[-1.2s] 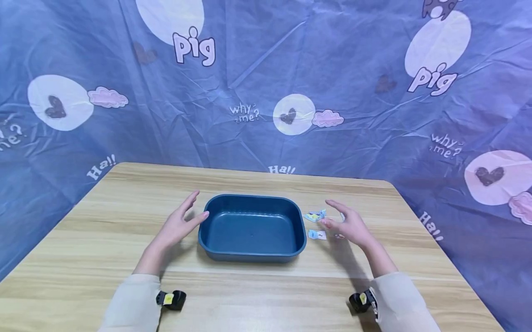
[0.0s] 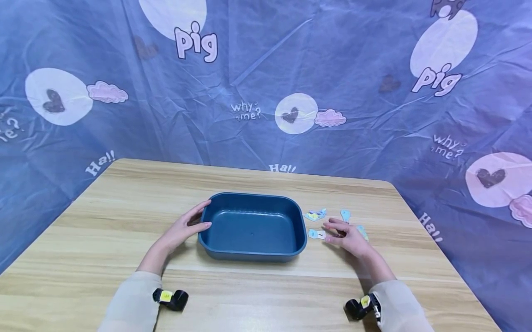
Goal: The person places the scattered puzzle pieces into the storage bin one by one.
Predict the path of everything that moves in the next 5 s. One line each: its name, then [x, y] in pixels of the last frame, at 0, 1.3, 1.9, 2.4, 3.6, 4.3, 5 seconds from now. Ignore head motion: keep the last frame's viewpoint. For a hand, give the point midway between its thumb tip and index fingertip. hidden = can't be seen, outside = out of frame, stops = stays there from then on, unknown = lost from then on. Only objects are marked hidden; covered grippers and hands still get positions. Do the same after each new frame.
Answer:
light blue and white puzzle piece: [317, 234] [317, 234] [318, 231] [320, 221] [304, 193] [277, 188] [250, 191]
right hand: [331, 233] [330, 236] [331, 233] [333, 225] [317, 196] [291, 189] [262, 193]

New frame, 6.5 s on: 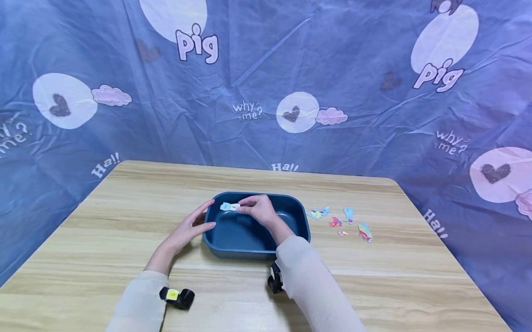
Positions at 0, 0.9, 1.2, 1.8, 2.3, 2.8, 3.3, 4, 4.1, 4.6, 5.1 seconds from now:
light blue and white puzzle piece: [230, 207] [232, 212] [232, 213] [231, 215] [231, 217] stops
right hand: [240, 208] [242, 212] [241, 213] [240, 214] [241, 213] [242, 209] [247, 199] [265, 192] [270, 191] [293, 186] [314, 190]

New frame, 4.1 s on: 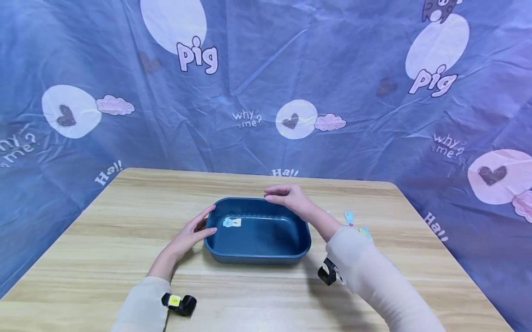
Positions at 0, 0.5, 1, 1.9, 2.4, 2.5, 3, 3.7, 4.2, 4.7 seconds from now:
right hand: [270, 195] [292, 191] [313, 194] [329, 210] [328, 216] [328, 217] [326, 220] [325, 221] [327, 219] [325, 214]

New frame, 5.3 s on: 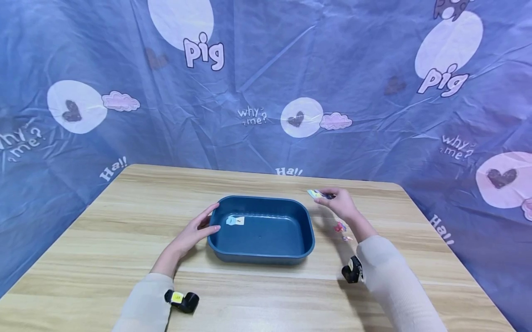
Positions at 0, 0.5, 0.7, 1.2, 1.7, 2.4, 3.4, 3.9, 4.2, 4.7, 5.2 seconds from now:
blue and yellow puzzle piece: [318, 195] [310, 190] [305, 190] [288, 188] [272, 194] [260, 205] [256, 217] [256, 220] stops
right hand: [323, 197] [315, 192] [310, 191] [292, 190] [275, 196] [264, 206] [258, 219] stops

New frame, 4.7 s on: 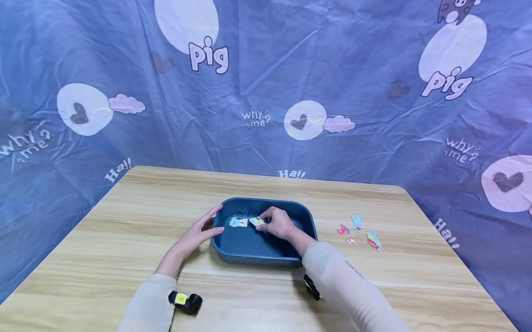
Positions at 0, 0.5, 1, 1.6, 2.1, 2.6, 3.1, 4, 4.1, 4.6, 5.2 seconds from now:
right hand: [262, 225] [263, 224] [263, 218] [270, 210] [294, 200] [324, 199] [346, 206] [353, 221] [353, 222] [350, 227] [348, 230]

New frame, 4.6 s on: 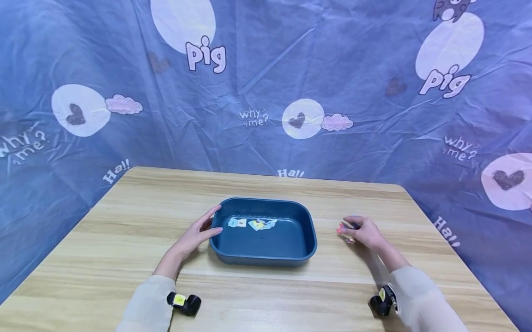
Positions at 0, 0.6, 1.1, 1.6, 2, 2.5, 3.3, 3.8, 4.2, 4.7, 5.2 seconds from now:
pink and red puzzle piece: [342, 229] [342, 228] [342, 228] [342, 228] [342, 227] [344, 222] [339, 207] [329, 197] [314, 193] [297, 191] [281, 194]
right hand: [349, 226] [347, 229] [347, 229] [346, 229] [346, 229] [348, 221] [343, 206] [332, 197] [317, 194] [299, 191] [283, 194]

